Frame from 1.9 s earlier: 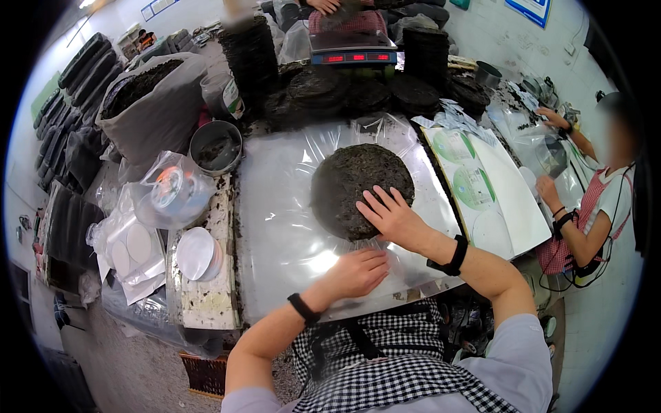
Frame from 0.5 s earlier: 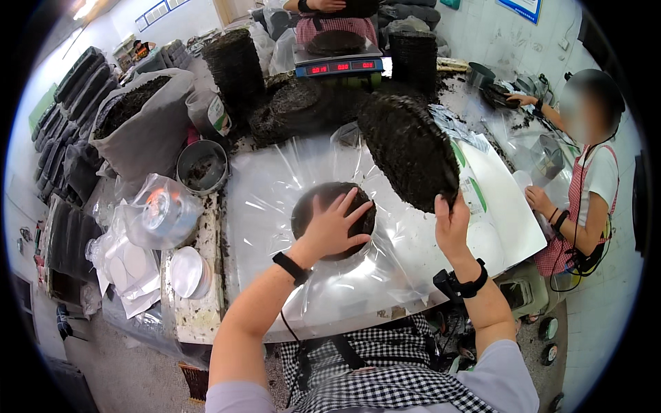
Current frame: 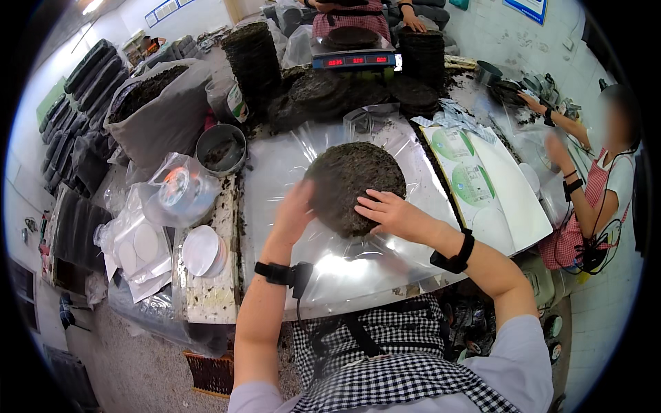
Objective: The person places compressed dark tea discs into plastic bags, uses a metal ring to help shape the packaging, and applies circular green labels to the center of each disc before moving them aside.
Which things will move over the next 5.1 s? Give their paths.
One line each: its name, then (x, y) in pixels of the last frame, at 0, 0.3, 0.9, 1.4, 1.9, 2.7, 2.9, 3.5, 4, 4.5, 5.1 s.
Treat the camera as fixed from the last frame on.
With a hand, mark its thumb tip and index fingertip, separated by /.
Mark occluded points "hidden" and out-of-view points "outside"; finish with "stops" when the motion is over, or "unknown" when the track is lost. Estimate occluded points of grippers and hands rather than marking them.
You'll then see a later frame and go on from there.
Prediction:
dark tea disc: (356, 189) (353, 192) (347, 197) (345, 196) (346, 196) (340, 195) (349, 195) (352, 201) (356, 194) stops
clear plastic sheet: (351, 212) (351, 212) (351, 212) (351, 212) (351, 212) (351, 212) (351, 212) (351, 212) (351, 212) (355, 172) (352, 179)
left hand: (307, 186)/(313, 179) (317, 192)/(314, 178) (313, 214)/(307, 187) (310, 229)/(310, 222) (314, 219)/(312, 215) (292, 224)/(286, 198) (315, 211)/(308, 187) (285, 205)/(274, 186) (297, 261)/(280, 226) (352, 200)/(347, 190) (358, 207)/(348, 179)
right hand: (374, 231)/(358, 206) (365, 236)/(352, 211) (341, 226)/(325, 198) (338, 223)/(323, 195) unknown

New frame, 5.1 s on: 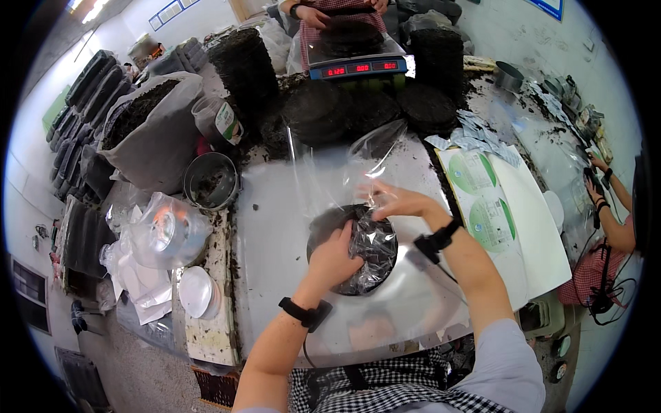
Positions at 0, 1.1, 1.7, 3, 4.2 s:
clear plastic sheet: (352, 222) (354, 244) (359, 248) (359, 243) (357, 251)
round green label: (492, 224) (492, 224) (492, 224) (488, 222) (354, 234)
small white sachet: hidden hidden (438, 140) (367, 247) hidden
left hand: (358, 257)/(347, 223) (351, 249)/(351, 237) (365, 264)/(362, 253) (359, 256)/(359, 242) (366, 254)/(359, 232)
right hand: (374, 218)/(364, 184) (370, 256)/(363, 243) (438, 139)/(433, 135) (511, 212)/(511, 215) (348, 229)/(356, 200)

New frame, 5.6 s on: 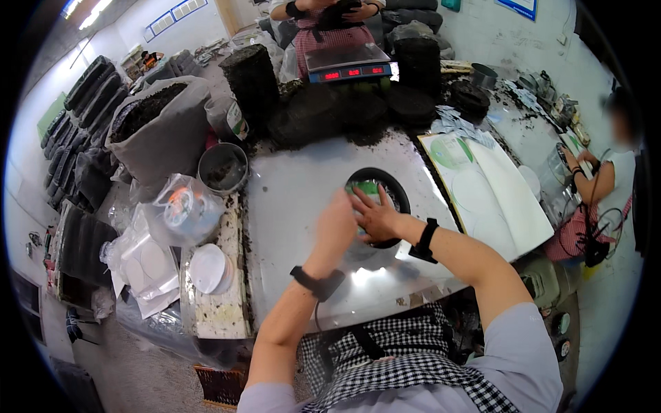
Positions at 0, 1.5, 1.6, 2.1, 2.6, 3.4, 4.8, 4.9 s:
metal ring: (374, 208) (352, 214) (356, 212) (359, 294) (353, 219) stops
dark tea disc: hidden hidden hidden hidden hidden (300, 119) (355, 222) (356, 220)
clear plastic sheet: hidden (345, 250) (346, 248) (354, 208) (348, 231) stops
left hand: (340, 214)/(339, 192) (315, 307)/(313, 299) (314, 300)/(309, 297) (311, 252)/(309, 250) (321, 307)/(323, 302) (224, 294)/(214, 283) (333, 236)/(320, 204) (342, 245)/(329, 204)
right hand: (356, 241)/(342, 213) (380, 246)/(380, 235) (387, 247)/(391, 237) (395, 324)/(400, 316) (426, 280)/(420, 247) (319, 130)/(310, 109) (388, 251)/(368, 236) (387, 252)/(367, 231)

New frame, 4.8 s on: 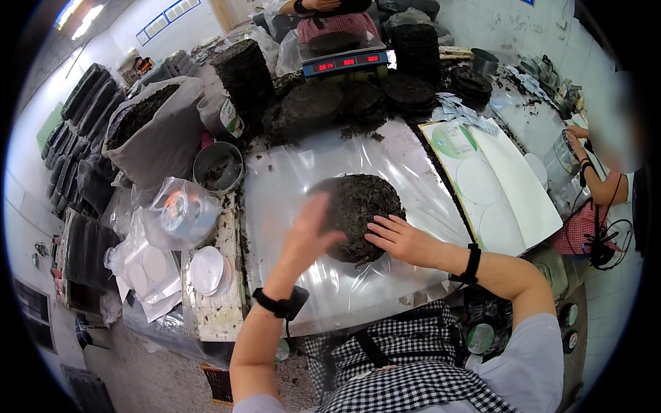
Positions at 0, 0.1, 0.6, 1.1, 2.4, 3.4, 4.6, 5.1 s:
dark tea disc: (313, 105) (313, 105) (313, 105) (313, 105) (359, 210) (410, 146) (360, 216) (358, 217)
left hand: (334, 234)/(320, 200) (345, 242)/(331, 200) (347, 253)/(340, 223) (366, 239)/(344, 250) (312, 222)/(313, 209) (376, 234)/(376, 214) (333, 235)/(326, 213) (285, 267)/(283, 253)
right hand: (392, 248)/(371, 233) (391, 249)/(370, 227) (380, 234)/(373, 211) (341, 163)/(344, 164) (391, 250)/(359, 226) (440, 168)/(437, 152) (350, 247)/(336, 224) (357, 238)/(341, 228)

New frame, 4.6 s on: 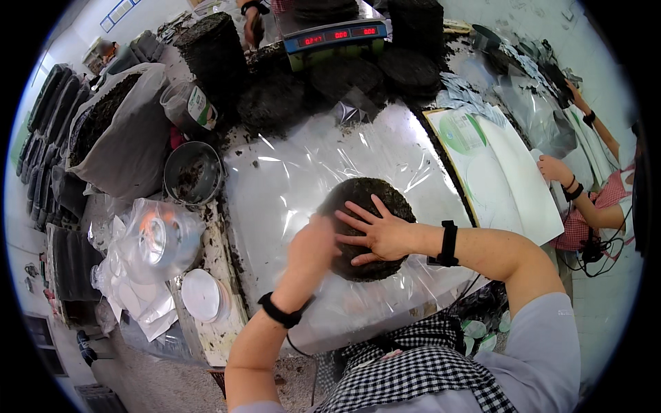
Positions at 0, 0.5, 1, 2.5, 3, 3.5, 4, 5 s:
clear plastic sheet: (356, 227) (356, 227) (356, 227) (354, 216) (359, 215) (361, 213) stops
small white sachet: hidden hidden hidden hidden hidden hidden (448, 99) (372, 208)
left hand: (335, 249)/(325, 226) (287, 295)/(281, 275) (339, 273)/(317, 243) (361, 225)/(355, 208) (360, 217)/(351, 210) (368, 229)/(365, 210) (367, 230)/(364, 216) (360, 228)/(370, 210)
right hand: (356, 262)/(336, 236) (358, 245)/(339, 232) (395, 282)/(399, 289) (355, 200)/(349, 202) (370, 212)/(358, 190) (373, 231)/(373, 229) (452, 106)/(444, 98) (480, 126)/(477, 128)

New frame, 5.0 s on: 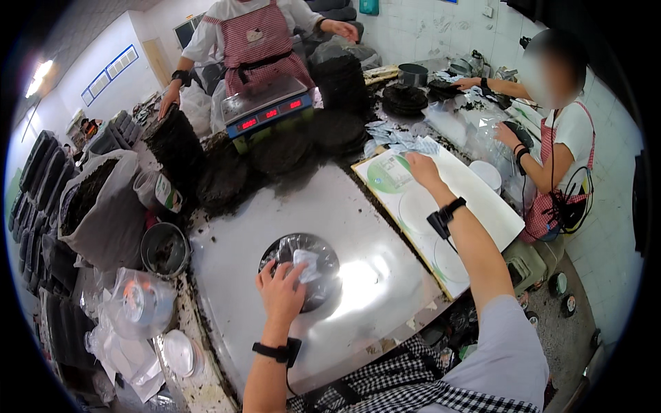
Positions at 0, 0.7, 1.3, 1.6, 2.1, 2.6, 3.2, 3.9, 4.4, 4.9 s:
metal ring: (299, 274) (299, 274) (299, 274) (299, 274) (299, 274) (299, 274) (299, 275) (353, 289) (240, 280) (256, 266)
dark tea disc: (299, 273) (299, 273) (299, 273) (299, 273) (299, 273) (299, 273) (299, 273) (310, 276) (323, 285) hidden
clear plastic sheet: (299, 271) (299, 270) (302, 269) (286, 276) (291, 278) (294, 274) (294, 274) (311, 274) (324, 284) hidden
round green label: (390, 172) (383, 181) (396, 174) (316, 252) (297, 265) (303, 269) (299, 274) (308, 264) (323, 279) hidden
left hand: (299, 284)/(303, 266) (298, 287)/(302, 267) (308, 279)/(310, 264) (301, 280)/(295, 268) (307, 274)/(294, 259) (288, 296)/(278, 275) (272, 286)/(269, 282) (297, 288)/(296, 261) (225, 310)/(231, 306) (290, 364)/(284, 358)
right hand: (404, 164)/(404, 166) (404, 171)/(406, 170) (412, 162)/(412, 151) (301, 215)/(307, 211) (288, 259)/(285, 236) (284, 282)/(271, 262) (288, 304)/(273, 273) (303, 294)/(285, 271) (307, 284)/(294, 266) (321, 295)/(305, 278)

